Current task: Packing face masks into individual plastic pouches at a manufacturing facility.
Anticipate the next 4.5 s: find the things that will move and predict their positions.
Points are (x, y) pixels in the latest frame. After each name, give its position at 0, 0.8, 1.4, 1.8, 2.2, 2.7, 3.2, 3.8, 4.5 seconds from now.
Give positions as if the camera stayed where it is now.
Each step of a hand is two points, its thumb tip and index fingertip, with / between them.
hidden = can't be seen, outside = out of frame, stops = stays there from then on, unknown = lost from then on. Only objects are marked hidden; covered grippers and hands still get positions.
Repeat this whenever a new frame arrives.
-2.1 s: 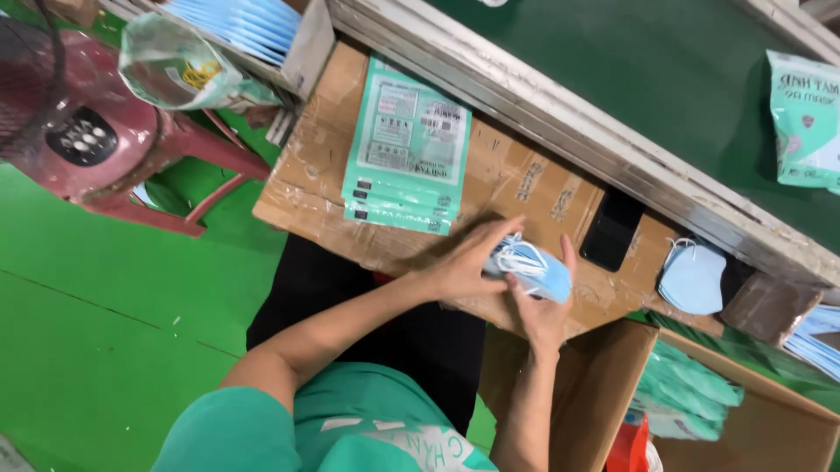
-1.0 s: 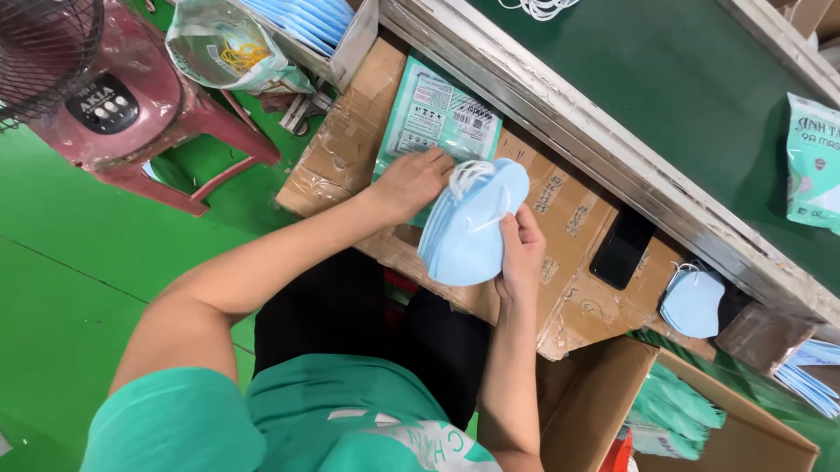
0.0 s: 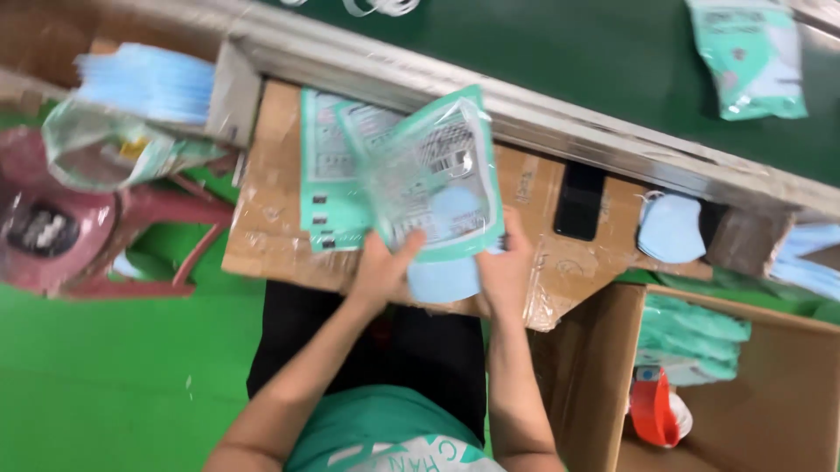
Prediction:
stack of blue face masks: (446, 249) (500, 205) (491, 255) (464, 296) (474, 295) hidden hidden hidden hidden
green plastic mask pouch: (433, 181) (483, 201) (501, 255) (479, 289) (488, 285) (565, 172) (659, 63) stops
stack of blue face masks: hidden outside outside outside outside outside outside (549, 244) (509, 262)
left hand: (418, 235)/(402, 200) (482, 295)/(490, 286) (442, 249)/(451, 233) (434, 257)/(440, 252) (454, 269)/(455, 263) (417, 126)/(401, 79) outside (510, 229)/(530, 212) (468, 262)/(477, 223)
right hand: (473, 230)/(485, 214) (503, 250)/(506, 233) (529, 269)/(560, 246) (530, 271)/(533, 262) (512, 271)/(511, 271) (601, 185)/(606, 192) (483, 221)/(486, 204) (530, 236)/(573, 207) (499, 276)/(501, 258)

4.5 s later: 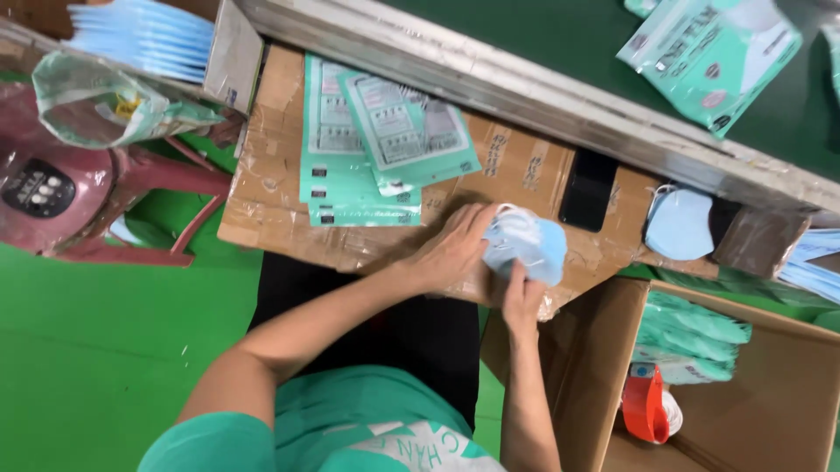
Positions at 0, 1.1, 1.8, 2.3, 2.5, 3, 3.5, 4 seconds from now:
stack of blue face masks: (528, 245) (603, 257) (482, 277) (470, 253) (465, 217) (450, 230) (462, 262) (476, 282)
green plastic mask pouch: (408, 128) (493, 172) (559, 196) (498, 175) (459, 146) (499, 225) (521, 254) (530, 267)
left hand: (486, 244)/(497, 204) (482, 243)/(487, 228) (505, 226)/(509, 220) (454, 246)/(445, 220) (452, 227)/(441, 198) (484, 305)/(496, 290) (445, 242)/(449, 231) (477, 247)/(477, 243)
right hand: (517, 260)/(520, 241) (630, 269)/(639, 247) (516, 265)/(530, 261) (509, 247)/(534, 232) (510, 250)/(509, 223) (498, 264)/(509, 255) (538, 258)/(543, 248) (530, 261)/(531, 264)

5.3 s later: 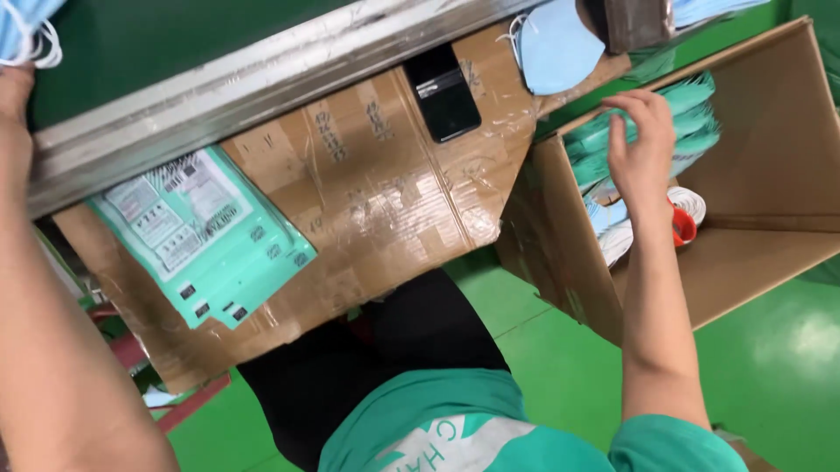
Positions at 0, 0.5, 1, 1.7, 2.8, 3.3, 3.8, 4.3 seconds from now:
stack of blue face masks: hidden outside (348, 243) (394, 255) (389, 244) (393, 219) (405, 213) (403, 219)
right hand: (616, 117)/(608, 103) (593, 97)/(581, 97) (553, 88)/(558, 80) (557, 93)/(563, 65) (549, 165)/(531, 157) (412, 220)/(409, 153) (573, 33)/(578, 7) outside

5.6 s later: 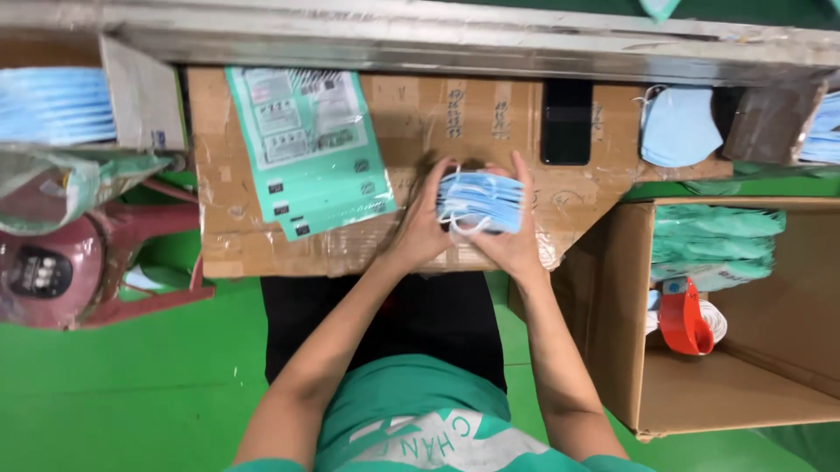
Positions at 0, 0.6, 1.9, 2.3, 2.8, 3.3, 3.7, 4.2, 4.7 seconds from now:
stack of blue face masks: (480, 202) (499, 182) (402, 211) (409, 229) (418, 177) (418, 227) (391, 247) (401, 274) (408, 272)
green plastic mask pouch: (304, 131) (304, 131) (318, 139) (367, 147) (368, 113) (415, 218) (422, 209) (433, 233) (449, 220)
left hand: (474, 229)/(444, 158) (385, 208)/(389, 189) (347, 192)/(344, 182) (332, 206)/(350, 188) (379, 204)/(375, 188) (385, 269)/(370, 218) (313, 282)/(297, 266) (331, 278)/(327, 267) (357, 298)/(349, 281)
right hand: (457, 237)/(515, 158) (518, 181)/(529, 160) (404, 182)/(425, 178) (428, 193)/(436, 174) (426, 226)/(419, 212) (447, 229)/(460, 207) (473, 190)/(479, 171) (477, 196)/(475, 193) (465, 214)/(467, 214)

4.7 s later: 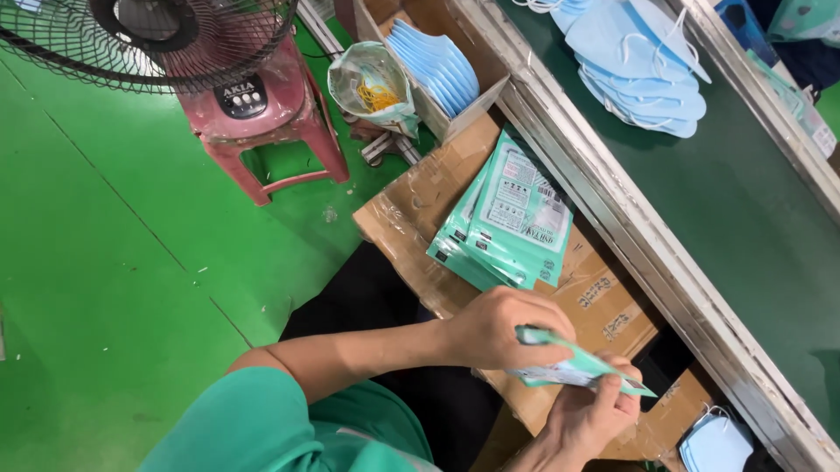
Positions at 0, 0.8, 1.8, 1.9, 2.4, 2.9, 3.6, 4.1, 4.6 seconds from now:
green plastic mask pouch: (575, 364) outside stops
stack of blue face masks: (637, 66) (652, 50) (622, 376) (606, 383) (611, 375) (606, 361) (559, 284) (553, 321) (575, 340)
green plastic mask pouch: (522, 210) (522, 210) (522, 210) (522, 210) (522, 210) (522, 210) (544, 203) (609, 237) (604, 279)
left hand: (562, 359)/(562, 344) (645, 96)/(689, 42) (567, 376)/(617, 321) (557, 377)/(598, 344) (555, 383)/(602, 324) (561, 355)/(582, 311) (542, 242)/(555, 237) (571, 290)/(574, 284) (546, 329)/(545, 308)
right hand: (609, 376)/(601, 375) (702, 310)/(747, 295) (584, 388)/(662, 388) (573, 386)/(646, 373) (556, 371)/(650, 382) (578, 384)/(592, 370) (575, 295)/(580, 282) (553, 313)/(566, 318) (573, 331)/(597, 327)

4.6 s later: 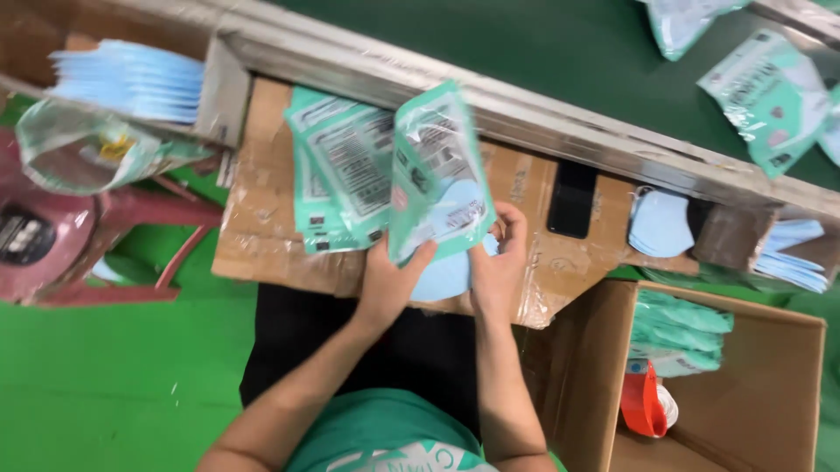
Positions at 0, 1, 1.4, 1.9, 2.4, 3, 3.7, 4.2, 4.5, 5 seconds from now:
stack of blue face masks: (450, 249) (463, 261) (468, 266) (446, 302) (478, 299) hidden hidden hidden hidden hidden
green plastic mask pouch: (440, 170) (506, 271) (500, 275) (491, 302) (523, 291) (735, 92) stops
pile of green plastic pouches: (344, 168) (344, 168) (344, 168) (344, 168) (344, 168) (368, 147) (365, 157) (362, 150) stops
stack of blue face masks: hidden hidden hidden hidden hidden hidden hidden outside outside (536, 256)
left hand: (434, 247)/(425, 225) (478, 277)/(491, 248) (409, 259)/(413, 238) (389, 260)/(393, 253) (467, 274)/(472, 266) (316, 174)/(276, 143) (333, 164)/(296, 126) outside (463, 30)/(472, 7) (495, 278)/(491, 180)
right hand: (460, 228)/(478, 207) (465, 287)/(477, 274) (533, 261)/(537, 251) (499, 269)/(503, 270) (493, 275)/(500, 276) (456, 174)/(470, 142) (407, 175)/(429, 141) (434, 162)/(431, 144) (519, 200)/(555, 170) (515, 261)/(566, 225)

